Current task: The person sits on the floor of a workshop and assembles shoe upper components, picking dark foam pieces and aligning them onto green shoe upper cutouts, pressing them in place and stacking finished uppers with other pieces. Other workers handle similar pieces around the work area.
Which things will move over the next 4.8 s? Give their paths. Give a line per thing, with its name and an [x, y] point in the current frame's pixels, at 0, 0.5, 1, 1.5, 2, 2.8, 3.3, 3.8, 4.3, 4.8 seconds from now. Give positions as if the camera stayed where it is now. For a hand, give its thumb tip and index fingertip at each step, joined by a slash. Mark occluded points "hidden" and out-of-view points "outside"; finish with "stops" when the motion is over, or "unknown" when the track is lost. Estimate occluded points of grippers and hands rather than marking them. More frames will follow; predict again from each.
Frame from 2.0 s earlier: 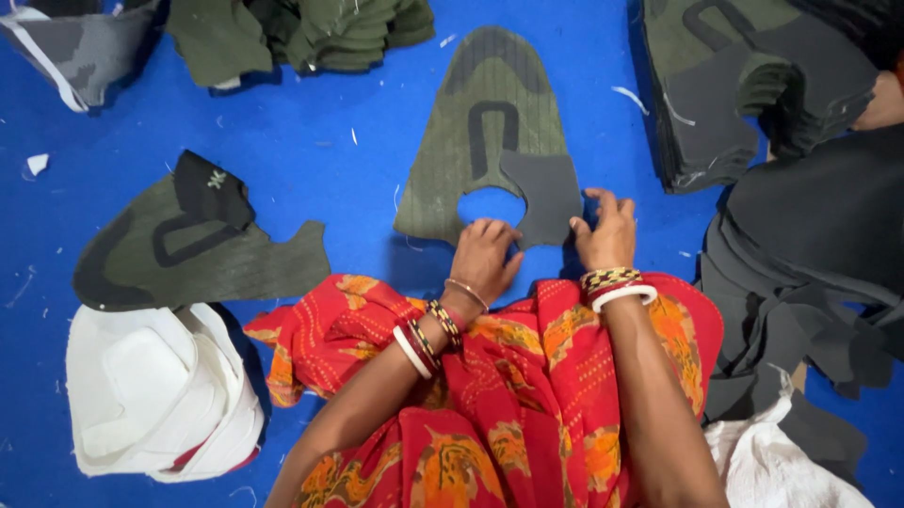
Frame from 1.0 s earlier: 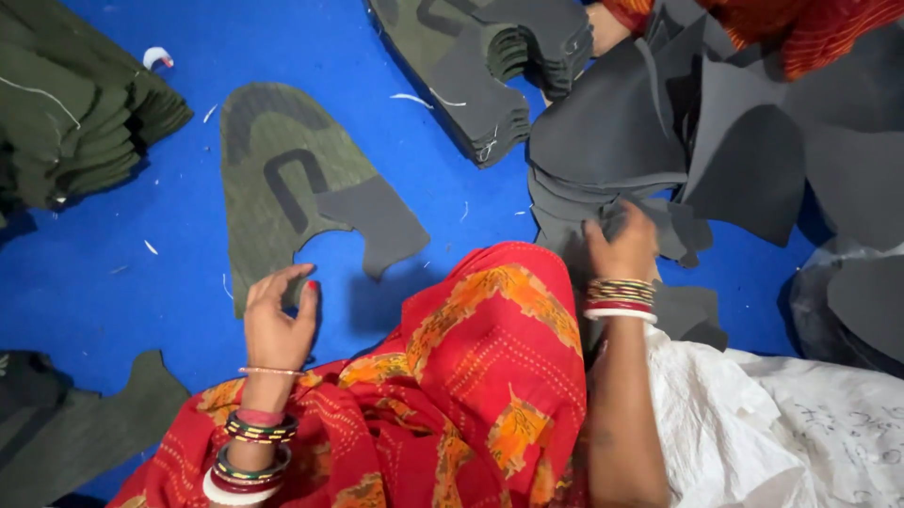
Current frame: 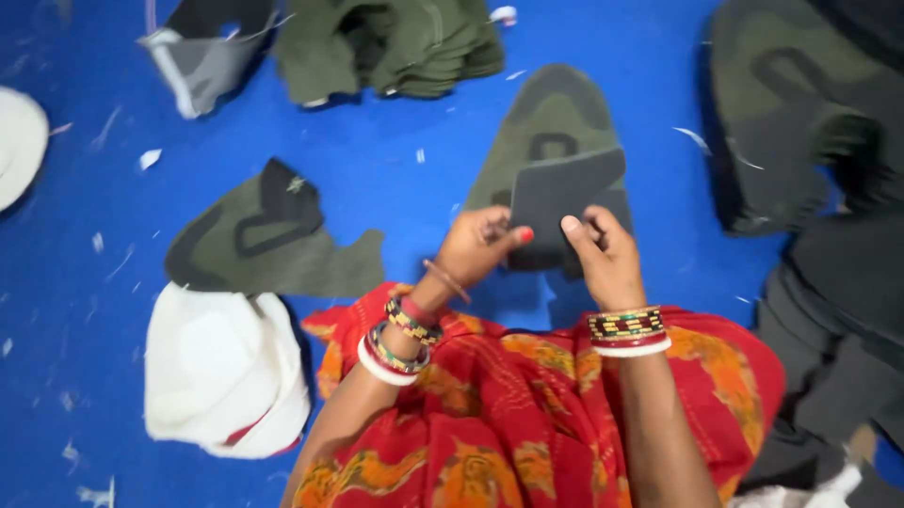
dark grey foam piece: [562, 205] [496, 213] [476, 223] [483, 220] [499, 212] [464, 247] [464, 247] [464, 247] [464, 247] hidden
green shoe upper with black tongue: [268, 243] [268, 243] [268, 243] [268, 243] [268, 243] [285, 252] [295, 174] [332, 169] [392, 157] [571, 166]
left hand: [529, 237]/[530, 230] [475, 217]/[468, 203] [467, 221]/[460, 211] [467, 221]/[461, 212] [490, 221]/[493, 186] [202, 250]/[131, 262] [187, 191]/[148, 158] [183, 165]/[134, 113] [310, 156]/[289, 76] [435, 125]/[525, 155]
right hand: [571, 222]/[584, 237] [520, 252]/[519, 244] [513, 256]/[512, 248] [515, 255]/[516, 247] [534, 238]/[544, 232] [521, 237]/[540, 195] [362, 254]/[347, 174] [487, 179]/[485, 160] [625, 214]/[628, 132] [658, 134]/[632, 103]

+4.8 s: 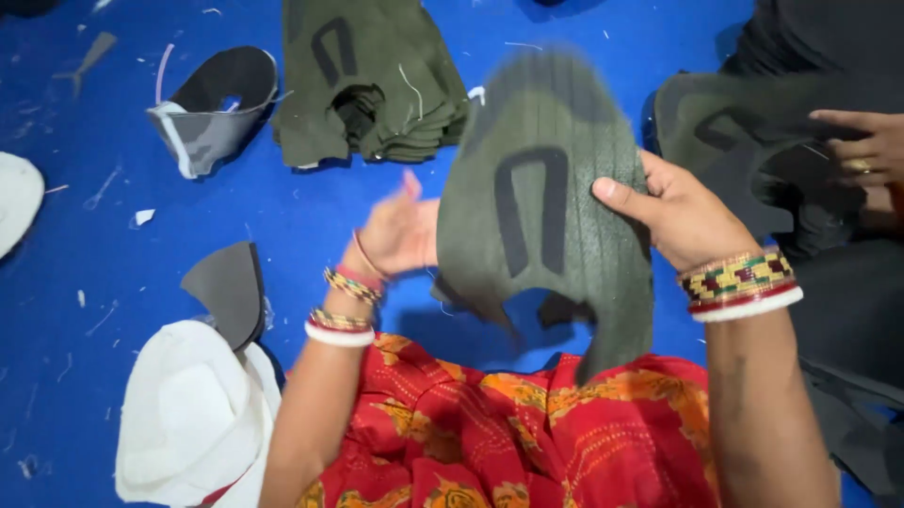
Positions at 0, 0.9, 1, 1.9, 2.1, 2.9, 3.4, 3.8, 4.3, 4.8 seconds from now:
green shoe upper with black tongue: [544, 212] [540, 230] [533, 230] [530, 218] stops
dark grey foam piece: hidden hidden hidden hidden hidden [778, 424] [657, 279] [586, 267] [577, 265] [575, 261]
left hand: [409, 171]/[492, 198] [489, 238]/[488, 174] [486, 238]/[486, 176] [452, 237]/[463, 220] [447, 221]/[456, 209] [492, 257]/[507, 241] [542, 309]/[542, 282] [549, 315]/[543, 274] [551, 313]/[545, 277] [552, 312]/[548, 297]
right hand: [601, 181]/[582, 156] [587, 233]/[592, 195] [581, 233]/[588, 195] [786, 325]/[788, 321] [814, 423]/[903, 458] [761, 443]/[817, 422] [709, 300]/[710, 283] [609, 284]/[619, 276] [604, 286]/[614, 278] [603, 283]/[613, 271]

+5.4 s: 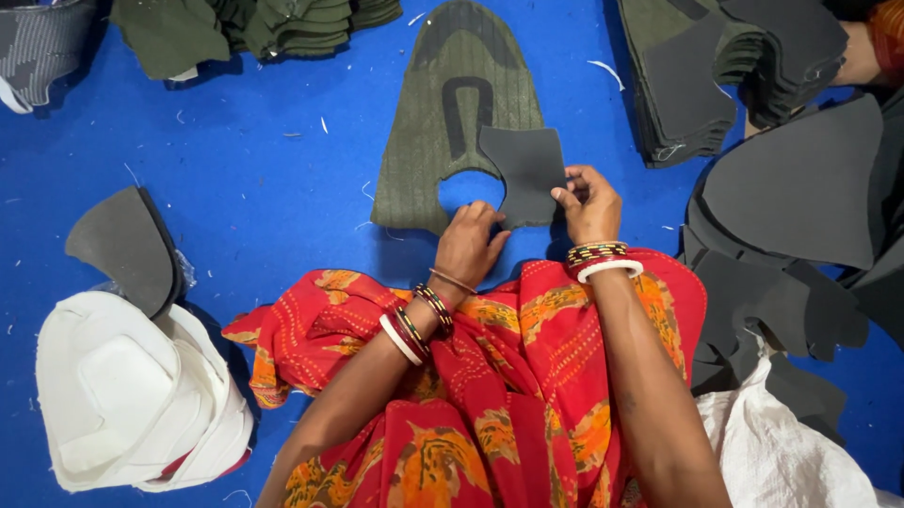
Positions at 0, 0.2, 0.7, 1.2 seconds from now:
dark grey foam piece: [525, 172] [524, 173] [521, 170] [559, 185]
left hand: [506, 234]/[500, 217] [506, 232]/[500, 217] [505, 233]/[500, 217] [518, 193]/[508, 141]
right hand: [555, 191]/[567, 174] [554, 191]/[565, 175] [552, 192]/[569, 167] [505, 197]/[520, 148]

